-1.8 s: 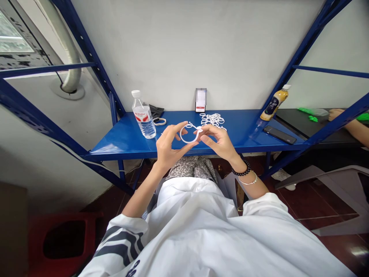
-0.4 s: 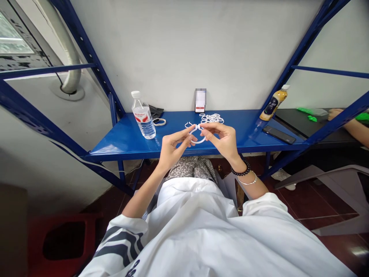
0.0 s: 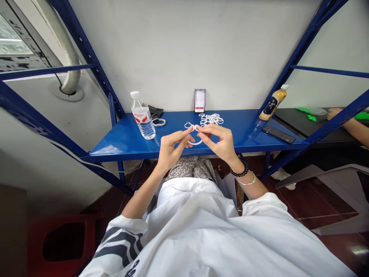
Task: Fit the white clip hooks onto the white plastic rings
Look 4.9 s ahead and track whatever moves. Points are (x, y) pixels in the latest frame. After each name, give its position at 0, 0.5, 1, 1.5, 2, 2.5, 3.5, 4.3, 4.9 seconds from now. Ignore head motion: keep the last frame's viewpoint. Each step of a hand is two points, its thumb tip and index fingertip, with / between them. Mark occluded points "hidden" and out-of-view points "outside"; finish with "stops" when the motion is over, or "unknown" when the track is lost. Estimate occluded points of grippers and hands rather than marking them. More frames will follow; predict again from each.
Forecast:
left hand: (192, 137)/(198, 127) (193, 137)/(196, 126) (193, 133)/(190, 133) (190, 135)/(190, 133) (189, 135)/(191, 132) (190, 135)/(192, 134) (195, 137)/(193, 141) (201, 142)/(194, 127) (201, 144)/(196, 128)
right hand: (200, 134)/(194, 131) (201, 132)/(192, 126) (197, 135)/(191, 133) (195, 140)/(196, 119) (194, 144)/(199, 127) (194, 143)/(208, 137) (194, 140)/(192, 128) (200, 133)/(197, 134) (201, 134)/(200, 135)

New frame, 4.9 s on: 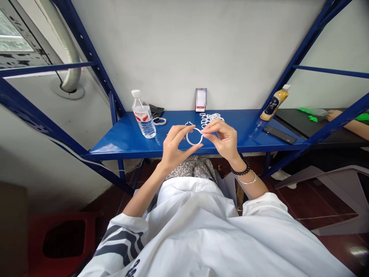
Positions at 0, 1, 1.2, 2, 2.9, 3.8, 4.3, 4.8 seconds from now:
left hand: (202, 143)/(197, 127) (198, 139)/(193, 124) (197, 139)/(192, 123) (199, 140)/(196, 136) (196, 138)/(195, 136) (196, 136)/(195, 129) (197, 138)/(200, 124) (192, 137)/(197, 122)
right hand: (203, 134)/(202, 135) (200, 135)/(198, 127) (201, 133)/(198, 129) (203, 132)/(202, 132) (208, 131)/(207, 129) (202, 130)/(199, 122) (203, 129)/(203, 125) (201, 132)/(196, 125)

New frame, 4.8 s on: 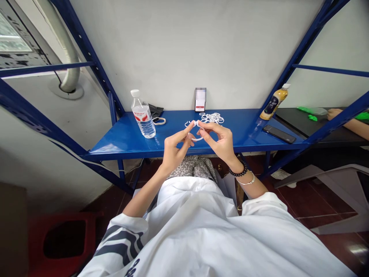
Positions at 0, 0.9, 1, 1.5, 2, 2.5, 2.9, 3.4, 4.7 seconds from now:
white plastic snap ring: (197, 132) (197, 132) (196, 131) (202, 135) (204, 136) (200, 134) (202, 134) (202, 134) (198, 131)
left hand: (191, 136)/(197, 121) (190, 138)/(196, 122) (190, 137)/(195, 121) (193, 136)/(195, 124) (194, 136)/(195, 134) (191, 134)/(192, 134) (192, 134)/(195, 130) (194, 135)/(196, 131) (192, 131)/(193, 135)
right hand: (201, 131)/(195, 125) (202, 132)/(195, 126) (202, 132)/(195, 124) (205, 128)/(196, 128) (200, 134)/(196, 127) (195, 145)/(194, 126) (195, 143)/(196, 127) (195, 144)/(196, 128) (197, 138)/(195, 123)

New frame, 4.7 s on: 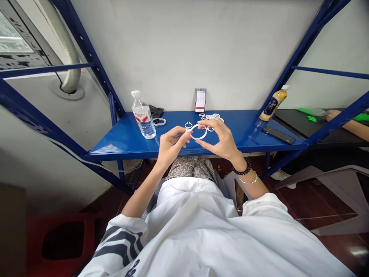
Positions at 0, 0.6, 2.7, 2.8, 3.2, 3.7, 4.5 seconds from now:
left hand: (192, 132)/(193, 136) (192, 132)/(193, 138) (196, 138)/(192, 142) (197, 139)/(193, 142) (198, 139)/(192, 140) (198, 140)/(195, 139) (199, 142)/(193, 129)

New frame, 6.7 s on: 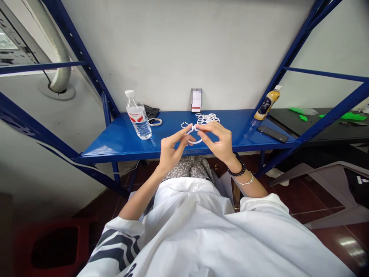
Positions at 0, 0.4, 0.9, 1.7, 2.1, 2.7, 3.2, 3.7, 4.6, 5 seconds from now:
left hand: (189, 137)/(194, 125) (186, 137)/(195, 125) (187, 139)/(197, 126) (188, 140)/(198, 128) (187, 138)/(194, 125) (192, 135)/(189, 139) (189, 134)/(189, 135) (189, 135)/(191, 133) (187, 136)/(188, 138) (187, 135)/(189, 138)
right hand: (199, 132)/(193, 129) (196, 135)/(189, 131) (198, 134)/(191, 134) (199, 134)/(194, 137) (200, 134)/(193, 131) (195, 137)/(188, 138) (189, 142)/(188, 128) (188, 143)/(186, 130) stops

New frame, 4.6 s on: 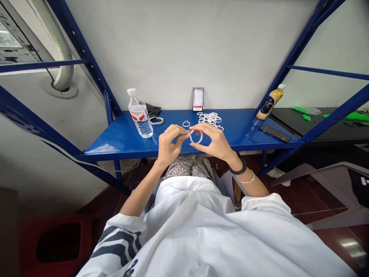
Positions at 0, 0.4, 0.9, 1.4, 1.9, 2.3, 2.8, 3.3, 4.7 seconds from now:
white plastic snap ring: (196, 136) (196, 136) (198, 132) (195, 136) (197, 145) (195, 143) (194, 142) stops
left hand: (189, 134)/(190, 136) (189, 134)/(190, 136) (191, 131)/(191, 131) (191, 130)/(190, 141) (197, 143)/(191, 152) (199, 146)/(192, 148) (199, 147)/(192, 147) stops
right hand: (190, 143)/(189, 131) (190, 143)/(189, 131) (191, 139)/(191, 127) (196, 133)/(192, 128) (198, 145)/(203, 152) (197, 148)/(200, 152) (196, 147)/(199, 150) (195, 148)/(196, 147) (194, 143)/(196, 146)

